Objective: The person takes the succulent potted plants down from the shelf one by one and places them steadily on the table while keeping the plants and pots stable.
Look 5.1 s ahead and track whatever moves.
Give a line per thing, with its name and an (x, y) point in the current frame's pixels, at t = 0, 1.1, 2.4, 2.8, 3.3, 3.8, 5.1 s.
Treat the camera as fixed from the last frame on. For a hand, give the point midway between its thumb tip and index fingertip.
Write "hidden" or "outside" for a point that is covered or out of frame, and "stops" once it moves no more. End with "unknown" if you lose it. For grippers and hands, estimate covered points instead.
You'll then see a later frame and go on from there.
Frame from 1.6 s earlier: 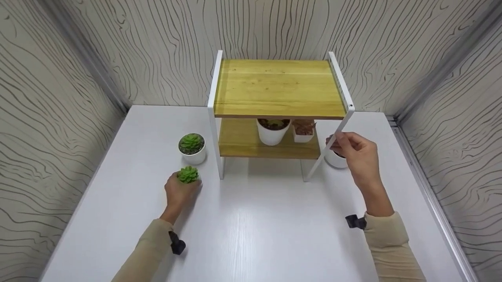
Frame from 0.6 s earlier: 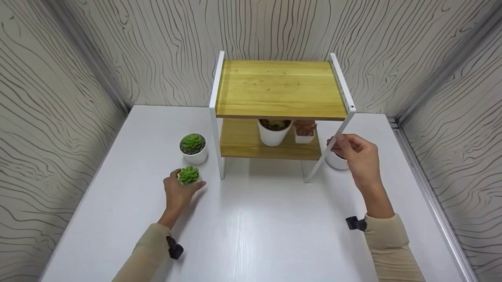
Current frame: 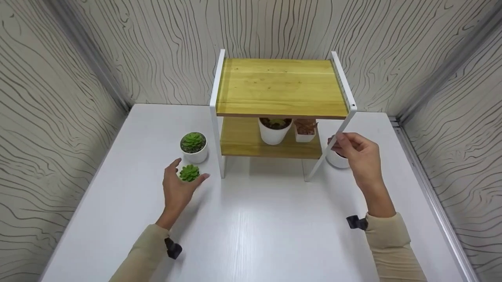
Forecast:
left hand: (200, 173) (211, 154) (223, 139) stops
right hand: (341, 144) (347, 145) (325, 153) (313, 151) (307, 145) (299, 137) (281, 126)

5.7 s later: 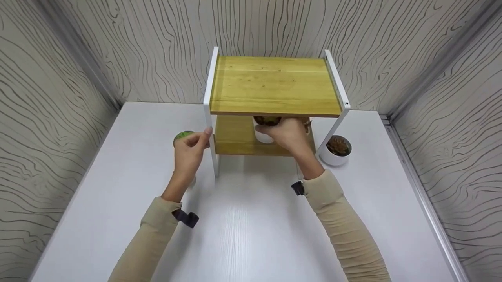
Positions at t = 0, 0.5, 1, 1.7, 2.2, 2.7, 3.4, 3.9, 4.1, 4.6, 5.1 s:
light green succulent in round white pot: (267, 126) (266, 126) (266, 126) (265, 127) (265, 128) (266, 130) (270, 134) (275, 140) (278, 143) (285, 153) (295, 163)
right hand: (272, 122) (271, 120) (270, 120) (269, 122) (269, 123) (272, 126) (274, 132) (278, 141) (283, 144) (289, 158) (298, 169)

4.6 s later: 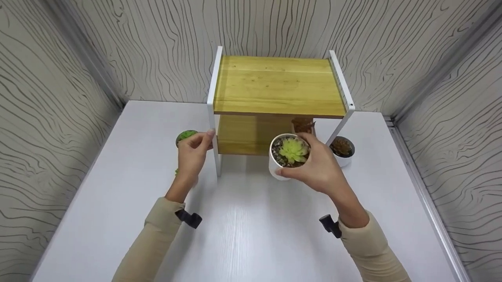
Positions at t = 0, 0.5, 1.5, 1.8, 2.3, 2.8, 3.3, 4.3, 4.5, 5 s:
light green succulent in round white pot: (288, 154) (298, 163) (315, 179) (322, 182) (335, 183) (338, 182) (341, 181) (347, 174) stops
right hand: (292, 159) (301, 170) (318, 184) (327, 189) (341, 189) (344, 187) (348, 185) (354, 179) stops

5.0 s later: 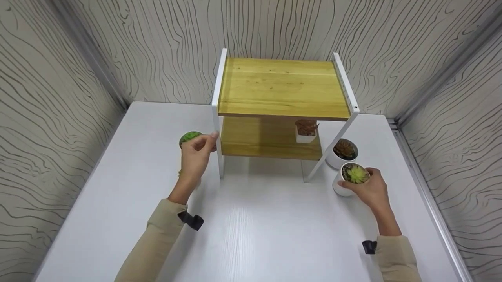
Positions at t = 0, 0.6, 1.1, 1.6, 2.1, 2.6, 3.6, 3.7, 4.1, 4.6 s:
right hand: (359, 182) (357, 183) (358, 183) (360, 181) (362, 177) (360, 176) (335, 169) (334, 167) (324, 164) (315, 158)

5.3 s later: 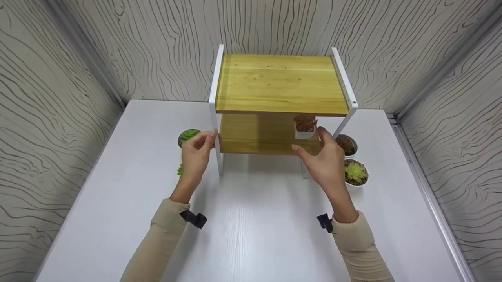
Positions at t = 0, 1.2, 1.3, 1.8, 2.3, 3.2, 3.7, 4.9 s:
red succulent in small square white pot: (305, 128) (305, 128) (305, 126) (304, 125) (304, 124) (301, 125) (297, 125) (293, 129)
right hand: (312, 144) (308, 132) (307, 131) (305, 130) (305, 129) (298, 129) (294, 130) (293, 139)

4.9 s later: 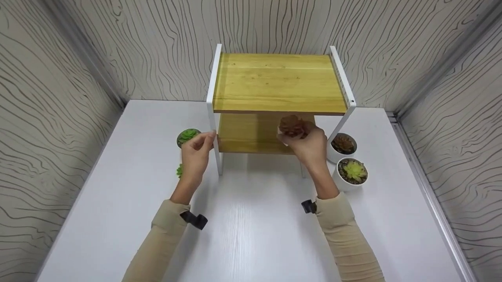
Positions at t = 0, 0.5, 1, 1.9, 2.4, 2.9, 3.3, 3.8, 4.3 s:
red succulent in small square white pot: (292, 128) (292, 134) (298, 139) (314, 154) (322, 160) (330, 167) (340, 167) (354, 165) (364, 166)
right hand: (292, 138) (292, 144) (298, 149) (316, 162) (323, 167) (331, 173) (340, 174) (353, 173) (363, 172)

